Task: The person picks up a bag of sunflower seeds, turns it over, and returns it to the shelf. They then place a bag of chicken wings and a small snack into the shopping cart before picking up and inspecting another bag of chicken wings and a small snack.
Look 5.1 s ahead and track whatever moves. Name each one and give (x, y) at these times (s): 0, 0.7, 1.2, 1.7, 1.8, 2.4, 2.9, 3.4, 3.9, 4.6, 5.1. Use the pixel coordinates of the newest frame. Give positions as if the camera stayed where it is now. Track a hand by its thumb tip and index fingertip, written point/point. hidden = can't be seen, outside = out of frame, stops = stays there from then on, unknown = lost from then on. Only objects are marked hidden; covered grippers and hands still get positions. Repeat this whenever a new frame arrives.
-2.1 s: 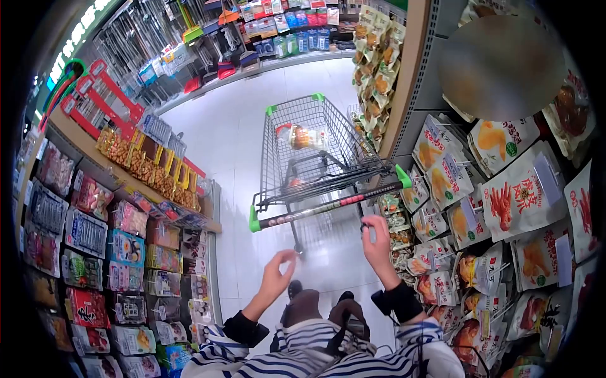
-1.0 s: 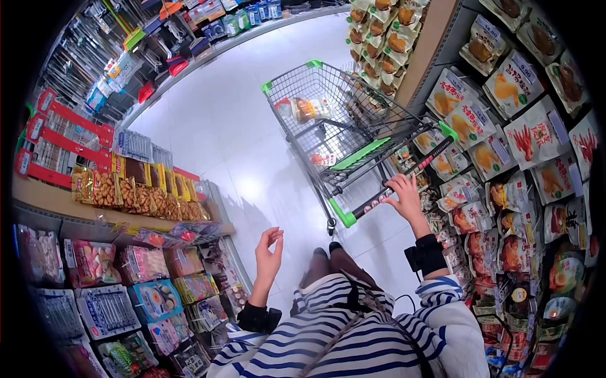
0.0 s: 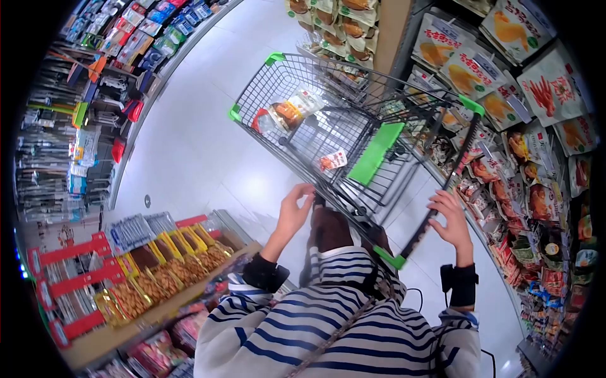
shopping cart with green trim: (343, 142) (332, 119) stops
white chicken wing twin pack with yellow tape: (294, 110) (294, 110) (297, 104) (298, 109) (299, 110) (317, 99) (351, 111) (421, 244) (438, 252) (434, 230) (470, 249)
left hand: (311, 195)/(311, 186) (265, 110)/(266, 104) (277, 99)/(272, 100) (281, 110)/(276, 107) (281, 112)/(277, 109) (294, 101)/(300, 98) (298, 143)/(290, 138) (361, 295)/(366, 284) (357, 292)/(362, 274) (373, 276)/(396, 249) (430, 288)/(441, 272)
right hand: (432, 221)/(432, 209) (319, 133)/(319, 129) (319, 138)/(320, 137) (320, 145)/(321, 143) (319, 144)/(320, 143) (322, 142)/(326, 141) (354, 174)/(368, 152) (403, 311)/(426, 281) (406, 317)/(431, 289) (414, 290)/(436, 264) (457, 310)/(470, 281)

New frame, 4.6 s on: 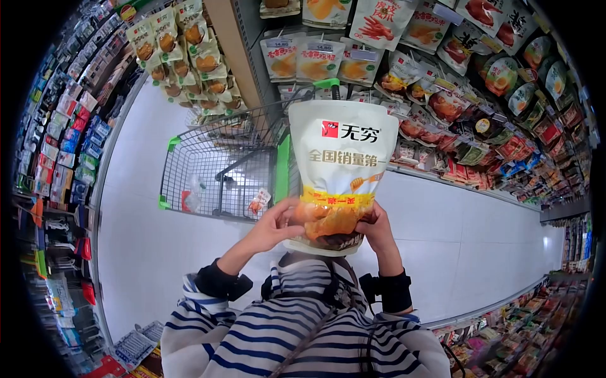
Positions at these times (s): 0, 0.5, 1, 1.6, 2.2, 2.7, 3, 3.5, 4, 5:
white chicken wing twin pack with yellow tape: (337, 178) (399, 169) (465, 181) (472, 158) (468, 110) (458, 108) (466, 99) (490, 107) (480, 113) (459, 113)
left hand: (302, 232)/(305, 203) (365, 216)/(363, 198) (446, 208)/(443, 189) (472, 169)/(460, 151) (460, 127)/(446, 108) (458, 117)/(444, 100) (462, 91)/(456, 89) (487, 98)/(482, 94) (464, 100)/(471, 105) (444, 97)/(441, 100)
right hand: (352, 226)/(355, 196) (410, 216)/(404, 191) (468, 214)/(458, 196) (471, 194)/(467, 179) (481, 97)/(483, 90) (482, 84)/(485, 76) (469, 117)/(460, 116) (471, 132)/(457, 127) (475, 140)/(456, 131) (474, 143)/(466, 130)

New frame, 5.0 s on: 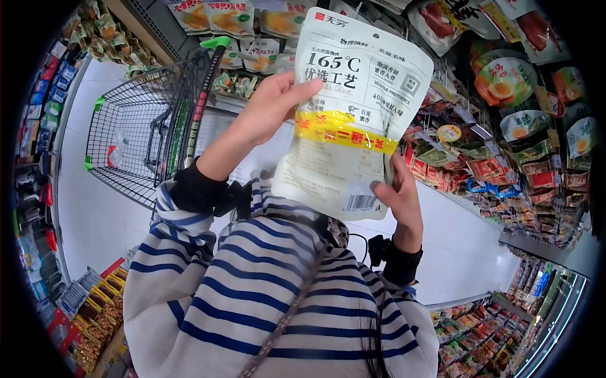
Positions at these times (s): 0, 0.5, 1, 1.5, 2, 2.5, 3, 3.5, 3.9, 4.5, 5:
white chicken wing twin pack with yellow tape: (350, 118) (355, 108) (351, 94) (349, 97) (344, 97) (348, 94) (349, 93) (348, 93) (348, 92) (349, 94) (373, 113)
left hand: (318, 81)/(326, 85) (328, 104)/(330, 96) (324, 112)/(322, 88) (320, 116)/(319, 90) (316, 117)/(316, 91) (318, 112)/(321, 89) (319, 109)/(321, 86) unknown
right hand: (370, 185)/(375, 149) (391, 155)/(384, 141) (381, 207)/(385, 176) (370, 202)/(368, 172) (383, 202)/(384, 174) (390, 200)/(389, 171) (389, 198)/(388, 170) unknown

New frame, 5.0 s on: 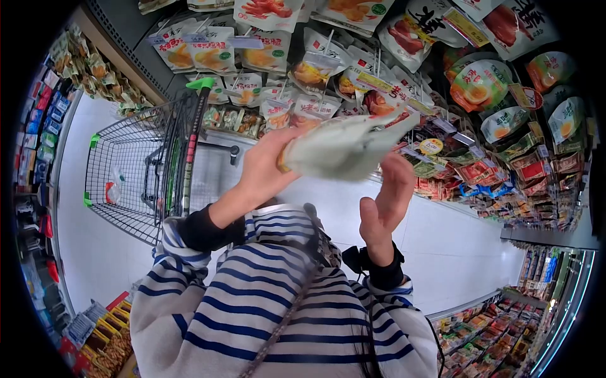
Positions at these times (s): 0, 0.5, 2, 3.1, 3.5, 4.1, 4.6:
white chicken wing twin pack with yellow tape: (346, 146) (311, 141) (335, 163) (331, 141) (322, 140) (325, 141) (328, 128)
left hand: (303, 165)/(299, 133) (276, 149)/(290, 140) (330, 167)/(334, 161) (323, 145)/(322, 142) (315, 144)/(315, 142) (317, 145)/(316, 142) (320, 127)/(319, 126)
right hand: (363, 195)/(386, 159) (389, 171)/(380, 156) (346, 173)/(343, 168) (365, 98)/(376, 89) (359, 84)/(375, 79) (368, 71)/(374, 74) (366, 77)/(373, 76)

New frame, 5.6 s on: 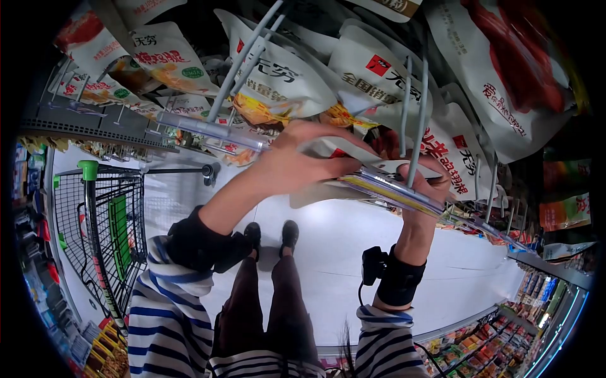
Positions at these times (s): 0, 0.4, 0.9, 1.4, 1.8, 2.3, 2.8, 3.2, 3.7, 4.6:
white chicken wing twin pack with yellow tape: (355, 172) (365, 164) (368, 160) (374, 149) (375, 149) (380, 162) (386, 154) (387, 148) (379, 140) (372, 128)
left hand: (357, 170)/(363, 148) (371, 158)/(366, 140) (381, 153)/(376, 137) (368, 135)/(362, 117) (310, 171)/(304, 127) (362, 162)/(376, 145) (372, 158)/(384, 148) (381, 150)/(389, 141) (338, 142)/(321, 100) (345, 149)/(352, 110)
right hand: (395, 168)/(400, 160) (410, 165)/(415, 157) (418, 161)/(422, 151) (430, 149)/(431, 138) (414, 175)/(452, 155) (397, 166)/(409, 157) (402, 162)/(413, 162) (404, 153)/(417, 154) (396, 161)/(455, 156) (360, 148)/(420, 137)

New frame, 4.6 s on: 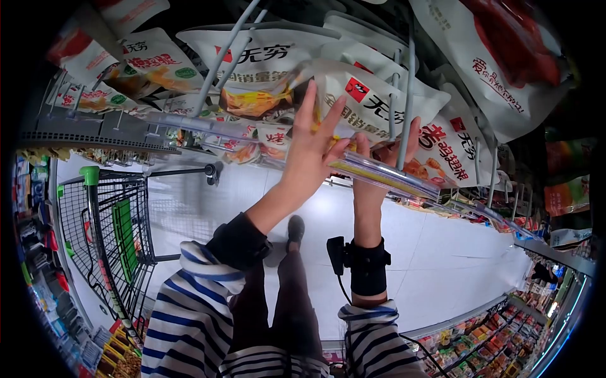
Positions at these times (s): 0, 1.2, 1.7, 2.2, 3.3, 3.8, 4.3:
shopping cart with green trim: (106, 241) (106, 241) (106, 241) (99, 243) (119, 247) (124, 250) (123, 252)
white chicken wing twin pack with yellow tape: (365, 115) (349, 125) stops
left hand: (339, 138)/(341, 97) (194, 281)/(156, 252) (132, 356)/(105, 351) (140, 351)/(126, 345) (140, 375)/(127, 368) (138, 369)/(128, 364) (104, 340)/(93, 331)
right hand: (354, 137)/(415, 122) (327, 295)/(356, 274) (264, 352)/(256, 341) (261, 365)/(250, 359) (143, 343)/(147, 333) (151, 346)/(154, 339) (153, 349)/(155, 342)

